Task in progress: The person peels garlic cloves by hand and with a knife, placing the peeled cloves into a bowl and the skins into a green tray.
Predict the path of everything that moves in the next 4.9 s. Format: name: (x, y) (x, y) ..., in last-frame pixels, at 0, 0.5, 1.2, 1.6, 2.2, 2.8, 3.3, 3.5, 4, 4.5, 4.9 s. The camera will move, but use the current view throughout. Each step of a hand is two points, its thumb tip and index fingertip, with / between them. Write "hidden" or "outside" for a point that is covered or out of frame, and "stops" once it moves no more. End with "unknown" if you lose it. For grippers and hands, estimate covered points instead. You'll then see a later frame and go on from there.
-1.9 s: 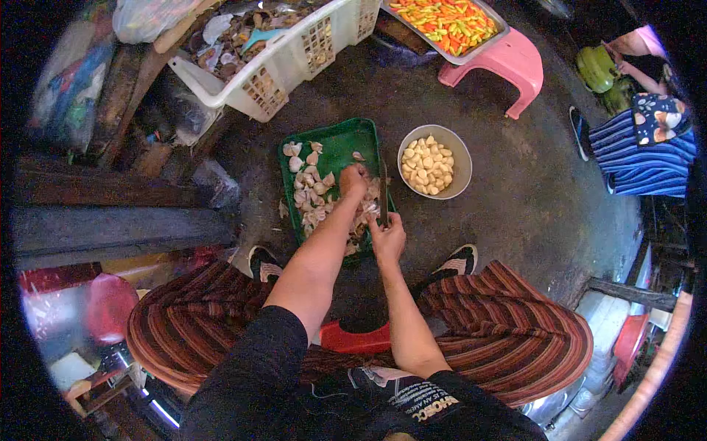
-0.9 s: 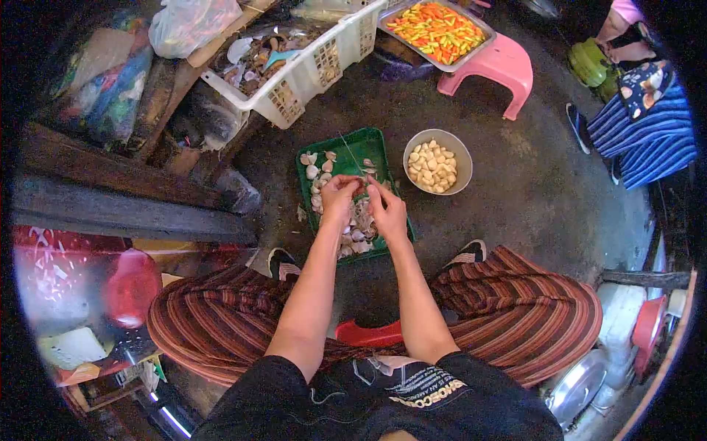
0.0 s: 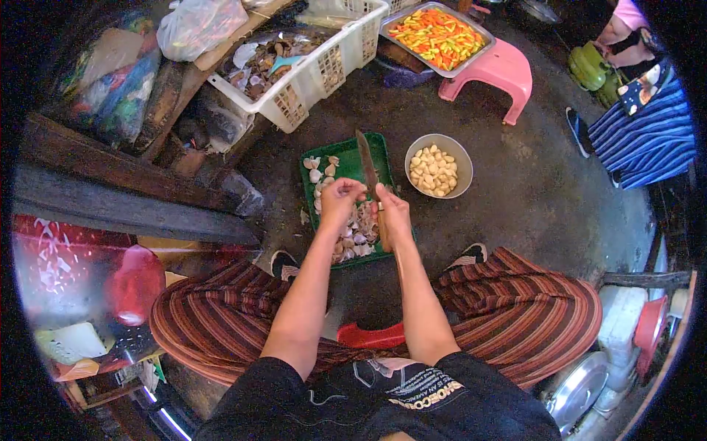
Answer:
kitchen knife with wooden handle: (371, 182) (375, 185) (380, 182) (359, 178) (367, 182) (390, 199) (408, 195) (406, 195) (380, 179) (357, 172) (355, 175)
garlic clove: (361, 192) (365, 189) (350, 182) (354, 184) (357, 183) (386, 167) hidden hidden hidden hidden hidden
left hand: (360, 187)/(361, 185) (362, 197)/(363, 187) (345, 181)/(348, 178) (349, 185)/(351, 179) (351, 183)/(354, 178) (388, 167)/(387, 160) (370, 194)/(372, 183) (386, 200)/(384, 188) (367, 186)/(367, 177) (356, 184)/(357, 182) (357, 186)/(357, 184)
right hand: (379, 186)/(372, 195) (381, 184)/(375, 195) (377, 201)/(388, 198) (368, 188)/(361, 186) (376, 186)/(365, 199) (394, 203)/(386, 215) (400, 206)/(406, 213) (401, 204)/(407, 211) (386, 191)/(392, 188) (368, 190)/(370, 179) (366, 190)/(367, 182)

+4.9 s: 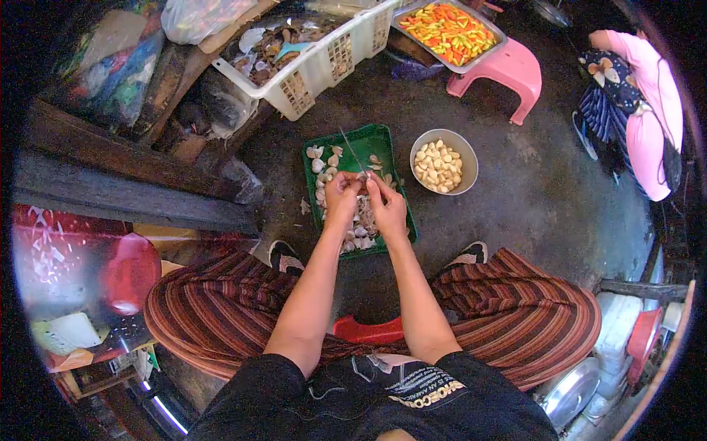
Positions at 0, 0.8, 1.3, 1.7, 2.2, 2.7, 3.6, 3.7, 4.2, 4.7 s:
kitchen knife with wooden handle: (360, 166) (370, 168) (367, 167) (370, 166) (375, 168) (382, 173) (379, 167) (379, 165) (385, 164) (384, 169)
garlic clove: (362, 176) (363, 174) (362, 174) (363, 174) (366, 179) (369, 177) (368, 173) (371, 172) (375, 169) (359, 168)
left hand: (362, 178)/(361, 177) (363, 173)/(360, 174) (363, 171)/(359, 175) (367, 173)/(363, 177) (369, 178)/(368, 180) (367, 177)/(369, 168) (371, 179)/(368, 168) (368, 179)/(367, 166) (375, 179)/(376, 166) (354, 168)/(358, 160)
right hand: (371, 183)/(372, 174) (376, 180)/(370, 177) (374, 182)/(372, 175) (377, 178)/(371, 178) (380, 175)/(371, 186) (388, 173)/(378, 188) (387, 172)/(377, 186) (386, 172)/(377, 186) (392, 171)/(385, 187) (384, 186)/(393, 187)

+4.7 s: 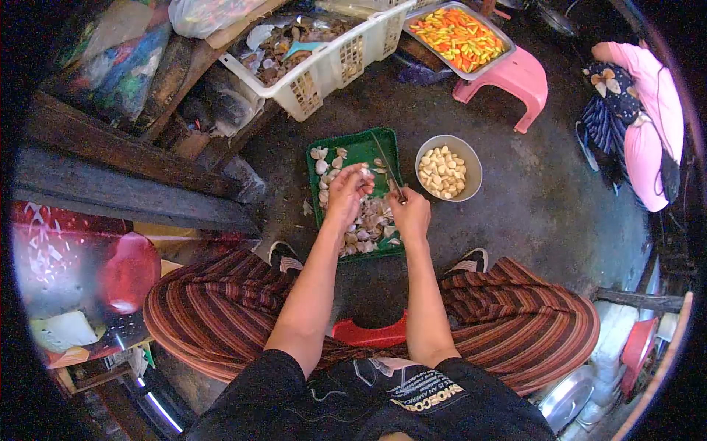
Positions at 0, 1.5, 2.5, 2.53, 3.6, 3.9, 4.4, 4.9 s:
kitchen knife with wooden handle: (391, 174) (379, 170) (371, 165) (371, 165) (390, 170) (386, 168) (394, 176) (405, 176)
garlic clove: (366, 172) (371, 177) (369, 178) (369, 177) (379, 173) (377, 175) (381, 177) (377, 185)
left hand: (362, 171)/(365, 164) (371, 176)/(374, 173) (372, 175)/(373, 171) (372, 175)/(373, 171) (378, 175)/(376, 169) (376, 177)/(376, 169) (383, 181)/(385, 173) (379, 184)/(380, 176)
right hand: (391, 191)/(399, 192) (388, 180)/(377, 192) (385, 184)/(385, 172) (385, 184)/(385, 173) (399, 179)/(385, 184) (396, 180)/(385, 188) (403, 179)/(390, 193) (413, 179)/(402, 198)

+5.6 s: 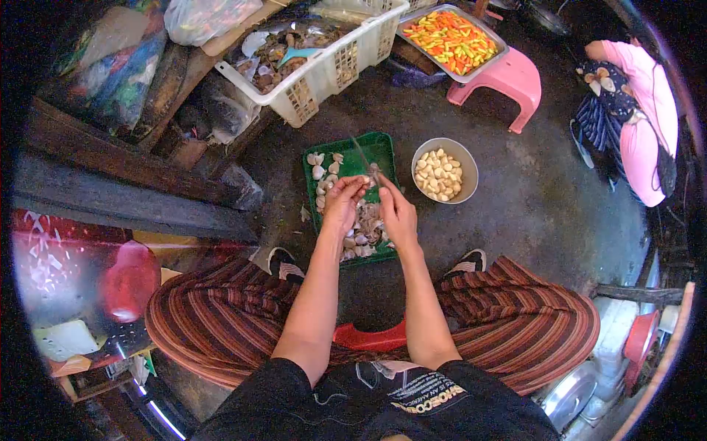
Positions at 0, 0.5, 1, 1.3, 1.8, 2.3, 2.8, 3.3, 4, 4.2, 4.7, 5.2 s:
kitchen knife with wooden handle: (370, 172) (373, 174) (380, 172) (397, 177) (391, 203) (384, 176) (382, 173) (383, 174) (375, 176) (373, 175) (376, 173) (379, 173)
garlic clove: (366, 180) (367, 181) (365, 183) (360, 184) (407, 172) hidden hidden hidden hidden hidden hidden hidden
left hand: (359, 180)/(359, 179) (362, 182)/(361, 180) (370, 188)/(369, 178) (365, 187)/(365, 178) (409, 164)/(406, 152) (360, 175)/(363, 171) (365, 181)/(364, 173) (367, 182)/(363, 176) (364, 180)/(366, 173) (362, 179)/(365, 172) (368, 181)/(369, 174) (372, 187)/(373, 180)
right hand: (385, 191)/(385, 179) (385, 190)/(380, 182) (391, 189)/(387, 182) (405, 186)/(401, 183) (385, 215)/(394, 212) (389, 189)/(389, 188) (389, 187)/(382, 183) (385, 188)/(391, 190) (383, 189)/(373, 204) (381, 189)/(372, 205) (383, 187)/(374, 200) (387, 186)/(379, 194)

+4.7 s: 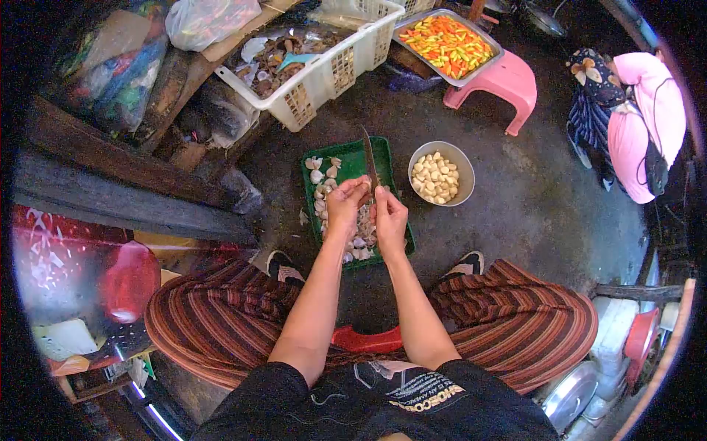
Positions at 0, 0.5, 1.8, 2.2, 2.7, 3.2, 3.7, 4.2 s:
right hand: (380, 189)/(371, 202) (384, 189)/(376, 197) (377, 194)/(377, 180) (384, 189)/(383, 179) (380, 193)/(379, 180) (393, 187)/(383, 183) (389, 189)/(381, 200) (390, 189)/(382, 199)

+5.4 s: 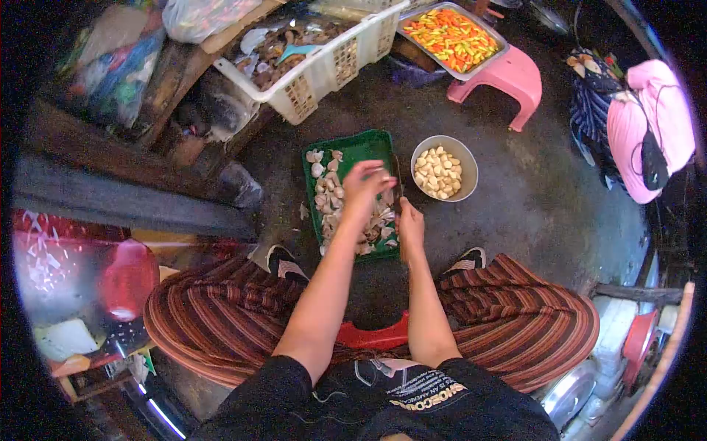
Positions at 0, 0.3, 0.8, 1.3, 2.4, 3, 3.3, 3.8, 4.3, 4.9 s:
kitchen knife with wooden handle: (400, 193) (397, 197) (385, 190) (370, 168) (368, 167) (380, 172) (379, 176) (384, 178) (365, 172) (375, 179)
garlic clove: hidden hidden hidden (356, 173) (363, 185) (374, 183) (373, 187) (347, 182) (352, 182) (360, 184)
left hand: (384, 172)/(382, 164) (383, 156)/(382, 151) (335, 168)/(332, 153) (352, 172)/(354, 170) (365, 184)/(363, 184) (370, 194)/(371, 173) (371, 199)/(371, 179) (347, 181)/(351, 174) (354, 186)/(353, 177) (365, 184)/(362, 177)
right hand: (403, 199)/(396, 213) (392, 211)/(396, 213) (384, 205)/(395, 201) (378, 180)/(371, 176) (377, 181)/(367, 186) (389, 180)/(380, 196) (390, 183)/(382, 198) (392, 193)/(398, 196) (376, 186)/(374, 185) (383, 185)/(375, 202)

